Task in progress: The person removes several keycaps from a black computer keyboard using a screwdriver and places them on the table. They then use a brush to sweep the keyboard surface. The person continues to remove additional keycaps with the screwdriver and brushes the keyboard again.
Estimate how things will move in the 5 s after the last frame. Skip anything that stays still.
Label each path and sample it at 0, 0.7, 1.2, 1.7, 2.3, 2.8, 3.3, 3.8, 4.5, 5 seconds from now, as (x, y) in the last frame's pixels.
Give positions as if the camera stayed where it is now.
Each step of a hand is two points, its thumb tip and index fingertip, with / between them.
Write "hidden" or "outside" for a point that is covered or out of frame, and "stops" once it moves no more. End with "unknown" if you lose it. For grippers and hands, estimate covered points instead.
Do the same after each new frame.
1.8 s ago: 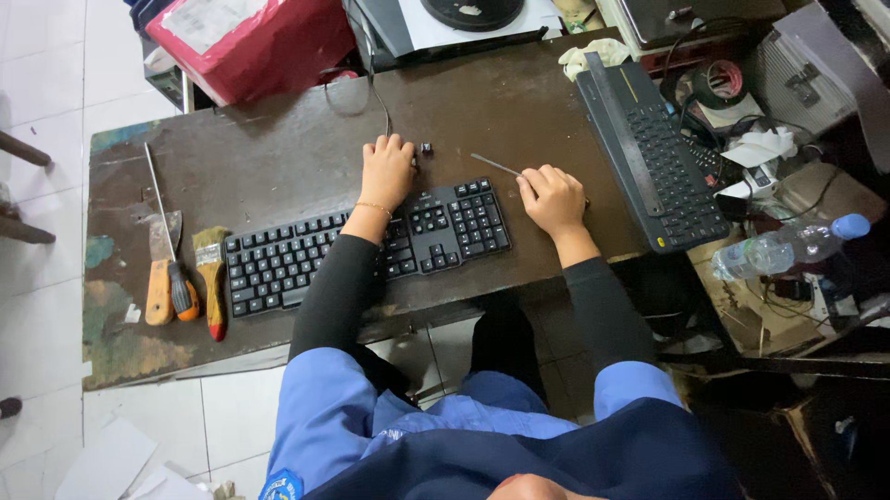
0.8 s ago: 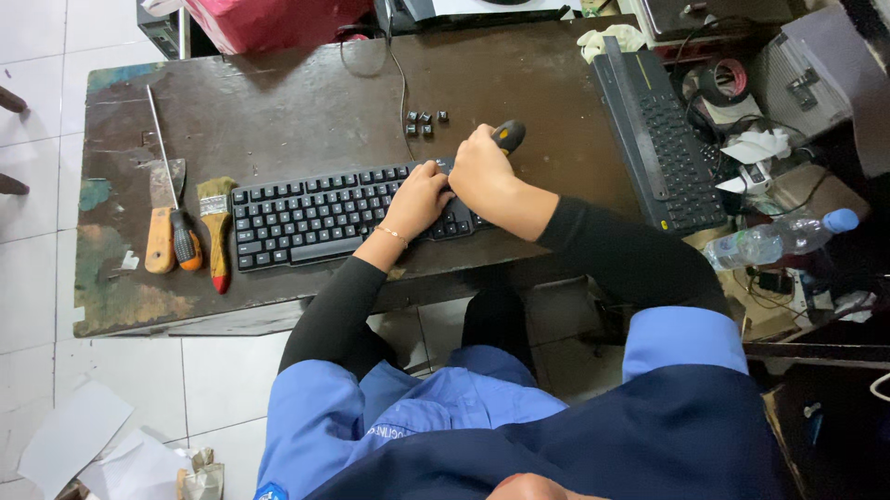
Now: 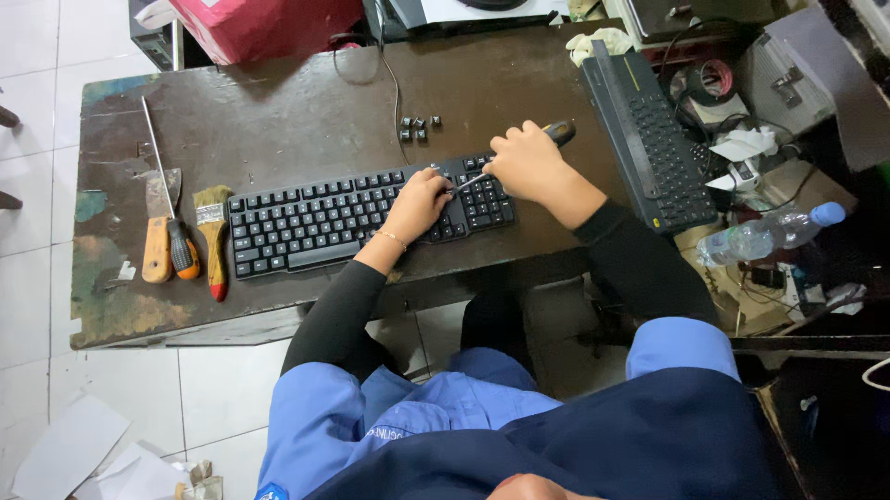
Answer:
yellow and black screwdriver: (515, 157) (518, 171) (517, 178) (552, 147) (547, 155) (528, 187) (512, 191) (475, 185) (476, 186) (505, 184)
black keycap: hidden (448, 191) (446, 192) (433, 123) (439, 131) stops
left hand: (448, 199)/(447, 190) (452, 201)/(451, 189) (451, 199)/(448, 190) (433, 141)/(431, 132) (437, 142)/(435, 125) (402, 205)/(407, 197) (437, 236)/(442, 223) stops
right hand: (500, 172)/(499, 171) (506, 179)/(499, 178) (504, 183)/(498, 180) (544, 150)/(539, 135) (536, 153)/(532, 143) (522, 191)/(510, 182) (504, 202)/(498, 197) (456, 205)/(464, 206) (456, 202)/(464, 203) (494, 197)/(496, 190)

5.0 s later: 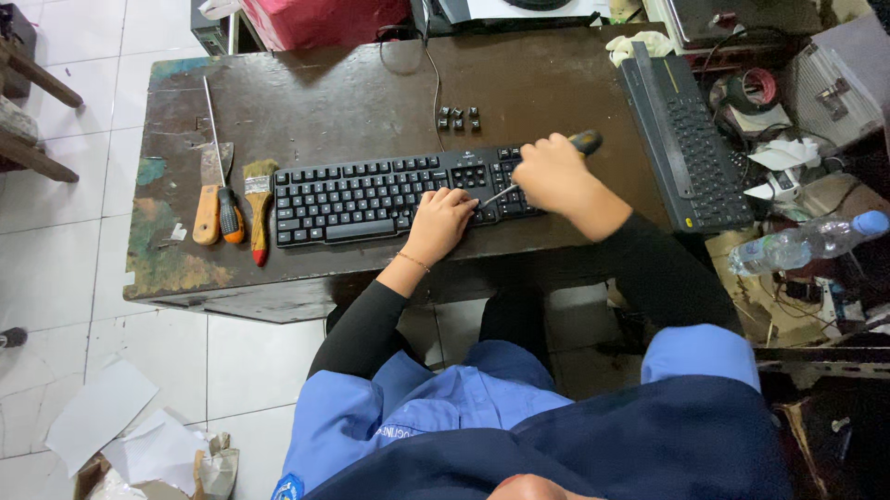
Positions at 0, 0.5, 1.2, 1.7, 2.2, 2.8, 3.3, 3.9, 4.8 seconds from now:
yellow and black screwdriver: (540, 172) (547, 200) (546, 200) (547, 199) (547, 197) (510, 200) (499, 197) (504, 106) (524, 153)
black keycap: (475, 206) (475, 206) (475, 206) (476, 206) (475, 203) (485, 186) (488, 188) (500, 112) (502, 110)
left hand: (470, 214)/(475, 208) (463, 208)/(469, 202) (472, 209)/(477, 201) (476, 211)/(480, 201) (476, 211)/(477, 201) (498, 202)/(499, 181) (495, 196)/(485, 174) (448, 193)/(444, 170) (452, 204)/(454, 193)
right hand: (528, 185)/(530, 179) (534, 207)/(530, 201) (533, 204)/(529, 201) (533, 204)/(529, 202) (533, 201)/(530, 201) (498, 207)/(495, 189) (495, 201)/(496, 192) (505, 119)/(504, 106) (530, 161)/(514, 154)

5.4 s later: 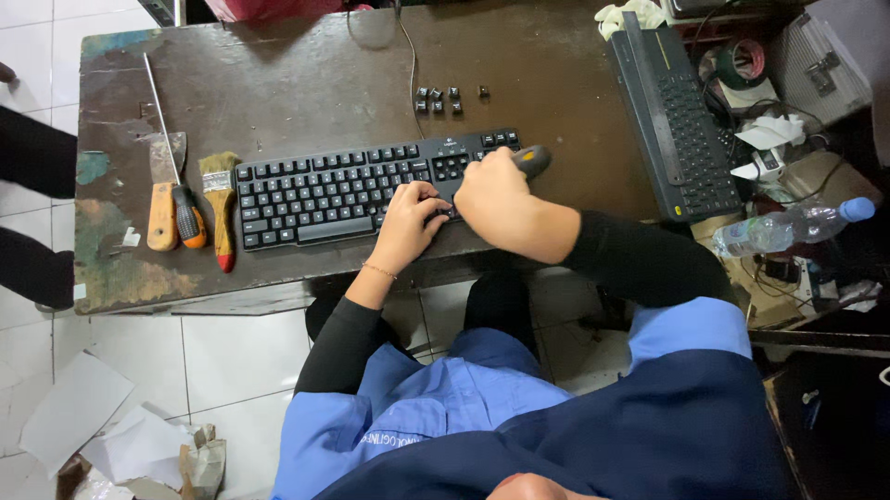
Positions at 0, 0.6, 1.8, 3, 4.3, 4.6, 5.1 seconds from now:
yellow and black screwdriver: (501, 181) (517, 179) (602, 203) (527, 175) (500, 166) (474, 170) (537, 192)
black keycap: (445, 215) (443, 218) (477, 100) stops
left hand: (444, 219)/(445, 208) (446, 222)/(445, 208) (473, 97)/(477, 90) (456, 220)/(457, 208) (457, 220)/(453, 209) (451, 211)/(449, 205) (460, 221)/(459, 206)
right hand: (480, 197)/(484, 197) (510, 192)/(502, 190) (589, 208)/(583, 193) (499, 190)/(504, 193) (473, 186)/(481, 185) (448, 194)/(458, 189) (527, 202)/(519, 197)

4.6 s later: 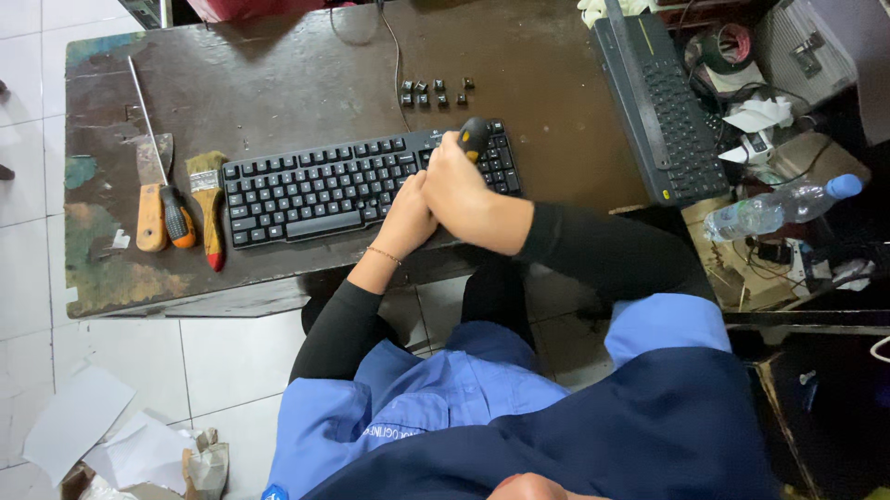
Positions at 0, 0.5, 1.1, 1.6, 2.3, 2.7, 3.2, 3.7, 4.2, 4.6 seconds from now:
yellow and black screwdriver: (459, 161) (523, 180) (521, 172) (486, 192) (484, 95) (482, 91) (493, 91) (530, 167) (530, 171) (513, 165)
black keycap: hidden (448, 202) (451, 194) (471, 185) (480, 101) (475, 99) stops
left hand: (440, 204)/(437, 198) (449, 213)/(446, 198) (453, 205)/(450, 191) (467, 199)/(467, 177) (441, 182)/(430, 155) (436, 188)/(426, 161) (446, 202)/(450, 182) (448, 210)/(454, 191) (457, 206)/(457, 189) (457, 205)/(457, 195)
right hand: (434, 185)/(445, 180) (514, 191)/(506, 186) (503, 185)/(499, 170) (481, 199)/(477, 185) (483, 110)/(483, 97) (480, 106)/(480, 92) (486, 112)/(489, 91) (537, 176)/(530, 168) (515, 174)/(516, 175) (494, 174)/(494, 177)

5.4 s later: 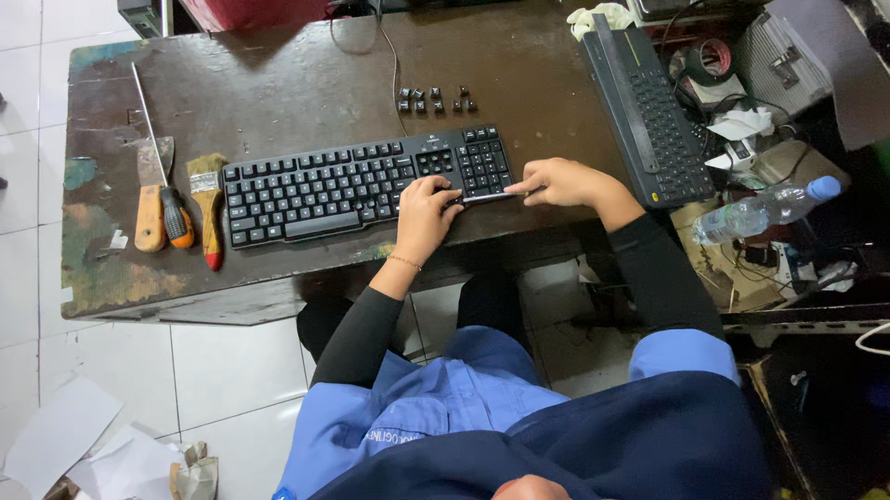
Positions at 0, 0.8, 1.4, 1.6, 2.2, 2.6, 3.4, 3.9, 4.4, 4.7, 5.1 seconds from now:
yellow and black screwdriver: (526, 190) (479, 210) (498, 120) (498, 90) (487, 95) (495, 87) (274, 213) (202, 211) stops
paintbrush with red-tipped handle: (207, 208) (207, 208) (207, 208) (207, 208) (207, 208) (207, 208) (182, 204) (124, 242) (397, 175) (496, 133) (443, 142)
black keycap: (456, 203) (468, 202) (488, 124) (492, 97) (482, 100) stops
left hand: (459, 209)/(457, 197) (470, 210)/(458, 176) (443, 186)/(436, 162) (406, 191)/(402, 170) (364, 194)/(358, 176) (316, 213)/(308, 193) (196, 253)/(193, 254) (170, 301)/(159, 294) (387, 256)/(368, 232) (318, 218)/(293, 197) (300, 222)/(279, 206)
right hand: (526, 205)/(513, 194) (476, 213)/(474, 201) (491, 130)/(487, 115) (496, 106)/(494, 88) (487, 107)/(480, 93) (489, 104)/(490, 83) (269, 229)/(261, 217) (186, 232)/(192, 217) (403, 219)/(397, 195) (522, 143)/(522, 123) (455, 133)/(459, 130)

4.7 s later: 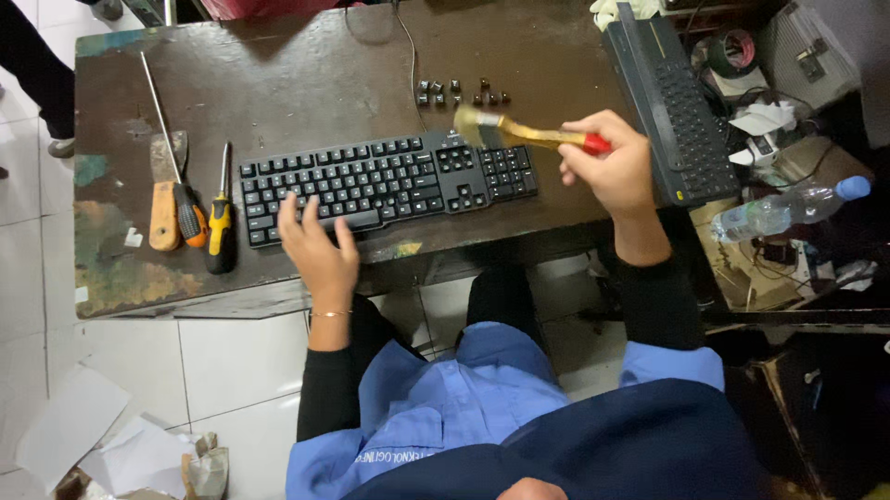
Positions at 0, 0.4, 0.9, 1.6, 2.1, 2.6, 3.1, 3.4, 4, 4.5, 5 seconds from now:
paintbrush with red-tipped handle: (528, 135) (474, 144) (469, 148) (457, 153) (463, 157) (471, 154) (484, 161) (469, 152) (460, 138) (470, 144) (471, 145)
left hand: (341, 220)/(317, 201) (322, 224)/(301, 209) stops
right hand: (558, 147)/(559, 126) (488, 136)/(493, 133) (475, 160)/(483, 155) (462, 171)/(466, 162) (467, 168)/(472, 163) (477, 157)/(482, 156) (487, 162)/(490, 161) (472, 161)/(476, 155) (464, 167)/(467, 156) (472, 167)/(479, 157) (478, 154)/(484, 145)

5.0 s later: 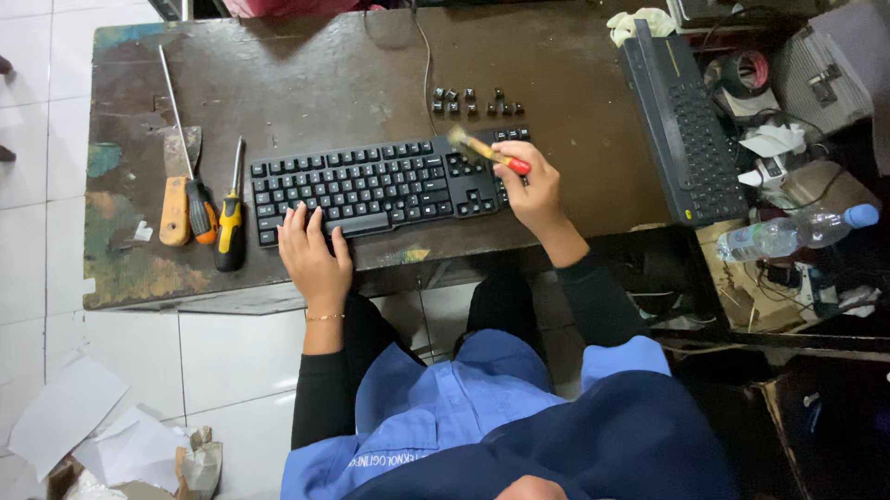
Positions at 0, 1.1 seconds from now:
left hand: (337, 228)/(319, 212) (443, 194)/(445, 184)

